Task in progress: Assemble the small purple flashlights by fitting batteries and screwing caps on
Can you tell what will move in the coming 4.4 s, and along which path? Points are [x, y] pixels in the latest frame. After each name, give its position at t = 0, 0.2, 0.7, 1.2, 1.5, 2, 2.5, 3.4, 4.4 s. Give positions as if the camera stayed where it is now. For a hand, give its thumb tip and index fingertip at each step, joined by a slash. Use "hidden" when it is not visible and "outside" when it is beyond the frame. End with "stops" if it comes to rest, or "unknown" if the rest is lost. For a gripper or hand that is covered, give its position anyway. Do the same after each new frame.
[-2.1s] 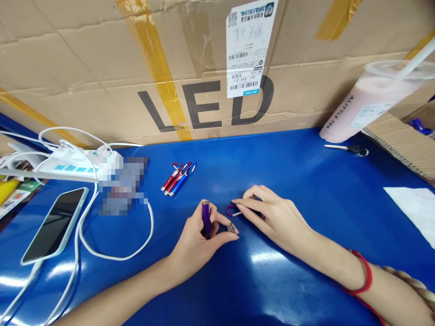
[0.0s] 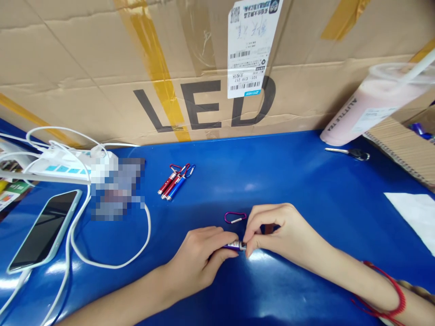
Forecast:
purple flashlight body: [232, 245] [232, 243] [230, 241] [230, 239] [231, 241] [233, 241] [227, 233] [218, 229] [222, 228]
small flashlight end cap with ring: [243, 246] [242, 243] [239, 243] [240, 241] [239, 241] [238, 240] [236, 230] [229, 224] [234, 224]
left hand: [237, 248]/[237, 253] [236, 246]/[237, 249] [232, 241]/[237, 241] [232, 241]/[238, 241] [233, 243]/[236, 242] [228, 241]/[241, 229] [226, 237]/[237, 226] [225, 233]/[237, 221] [227, 232]/[238, 222]
right hand: [236, 247]/[246, 250] [234, 244]/[245, 247] [236, 251]/[246, 247] [235, 246]/[246, 252] [236, 243]/[251, 262] [235, 236]/[249, 261] [232, 226]/[244, 250] [246, 209]/[235, 205] [242, 226]/[234, 212]

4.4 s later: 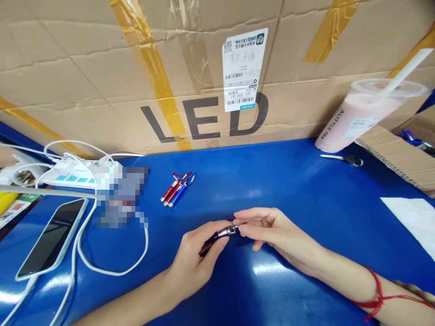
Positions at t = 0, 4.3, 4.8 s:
purple flashlight body: [222, 234] [235, 253] [233, 247]
left hand: [226, 237]/[237, 227] [230, 258]/[235, 250] [228, 251]/[237, 234]

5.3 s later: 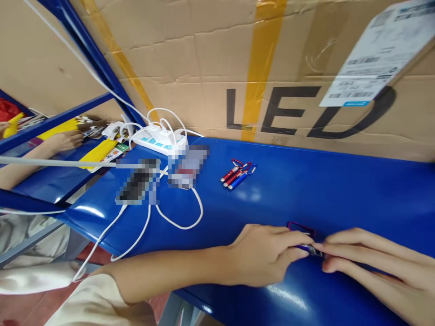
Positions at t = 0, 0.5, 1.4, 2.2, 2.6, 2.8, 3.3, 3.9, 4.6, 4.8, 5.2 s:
purple flashlight body: [309, 248] [308, 254] [312, 261] [310, 250] [302, 248] [302, 246] [316, 268] [327, 266] [312, 247] [307, 246] [307, 253]
small flashlight end cap with ring: [319, 253] [332, 262] [324, 265] [325, 255] [322, 252] [326, 249] [342, 274] [343, 270] [325, 252] [321, 250] [332, 260]
left hand: [306, 252]/[316, 249] [309, 256]/[314, 265] [306, 257]/[312, 274] [315, 254]/[330, 249] [309, 250]/[323, 254] [309, 250]/[321, 254] [319, 271]/[323, 278] [316, 267]/[340, 270] [315, 248]/[330, 248] [310, 246]/[325, 246] [310, 257]/[321, 259]
right hand: [330, 261]/[320, 261] [347, 266]/[331, 263] [336, 260]/[321, 277] [327, 252]/[321, 265] [326, 250]/[322, 257] [328, 253]/[320, 242] [341, 277]/[343, 274] [341, 272]/[346, 286] [330, 254]/[328, 254] [334, 255]/[335, 249] [331, 257]/[334, 262]

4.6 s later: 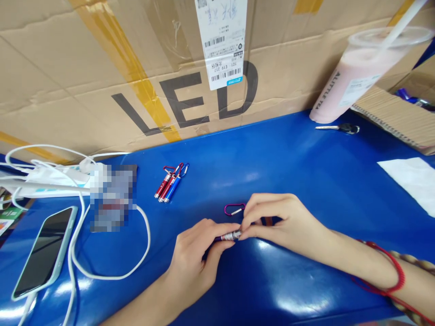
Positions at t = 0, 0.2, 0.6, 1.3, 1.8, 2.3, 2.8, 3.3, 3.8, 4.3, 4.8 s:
purple flashlight body: [227, 236] [224, 236] [227, 242] [226, 242] [223, 238] [228, 241] [236, 245] [226, 235] [223, 234] [232, 244] [234, 245]
small flashlight end cap with ring: [237, 235] [235, 233] [240, 241] [237, 240] [236, 236] [240, 238] [242, 245] [236, 232] [235, 233] [242, 243] [241, 244]
left hand: [229, 235]/[239, 228] [227, 235]/[237, 228] [231, 243]/[237, 242] [231, 241]/[243, 232] [228, 237]/[236, 233] [233, 242]/[242, 241] [234, 244]/[243, 246] [230, 235]/[241, 227] [228, 234]/[239, 233] [235, 245]/[238, 249] [231, 245]/[239, 249]
right hand: [239, 235]/[241, 233] [240, 236]/[242, 228] [237, 240]/[243, 240] [234, 252]/[242, 244] [250, 228]/[241, 237] [252, 224]/[246, 237] [237, 242]/[243, 245] [235, 231]/[239, 235] [254, 226]/[242, 234] [249, 230]/[248, 245] [235, 246]/[244, 244]

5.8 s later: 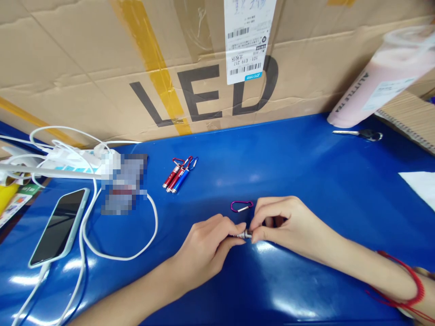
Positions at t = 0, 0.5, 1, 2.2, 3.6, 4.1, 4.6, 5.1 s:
purple flashlight body: [241, 235] [245, 237] [235, 228] [237, 239] [244, 239] [246, 247] [244, 243] [232, 230]
small flashlight end cap with ring: [248, 235] [248, 235] [244, 227] [250, 239] [249, 239] [251, 247] [249, 241] [242, 229]
left hand: [241, 236]/[243, 241] [239, 235]/[248, 239] [237, 227]/[248, 222] [241, 239]/[242, 243] [240, 239]/[245, 247] [239, 242]/[249, 238] [235, 239]/[248, 234] [235, 232]/[245, 227]
right hand: [246, 232]/[251, 237] [249, 230]/[259, 252] [245, 230]/[248, 237] [254, 234]/[255, 242] [244, 240]/[252, 241] [241, 252]/[263, 249] [240, 240]/[255, 249] [257, 226]/[254, 229]

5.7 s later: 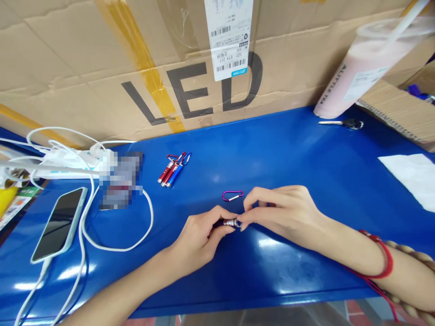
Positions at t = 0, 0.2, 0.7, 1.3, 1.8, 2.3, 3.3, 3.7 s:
left hand: [231, 224]/[236, 225] [232, 227]/[233, 230] [233, 228]/[235, 235] [231, 223]/[235, 214] [227, 224]/[236, 223] [234, 230]/[241, 232] [232, 229]/[246, 221] [227, 221]/[238, 217]
right hand: [251, 207]/[244, 221] [247, 210]/[244, 224] [236, 225]/[240, 226] [233, 223]/[236, 226] [237, 226]/[247, 228] [247, 225]/[249, 237] [229, 232]/[254, 261] [235, 221]/[242, 218]

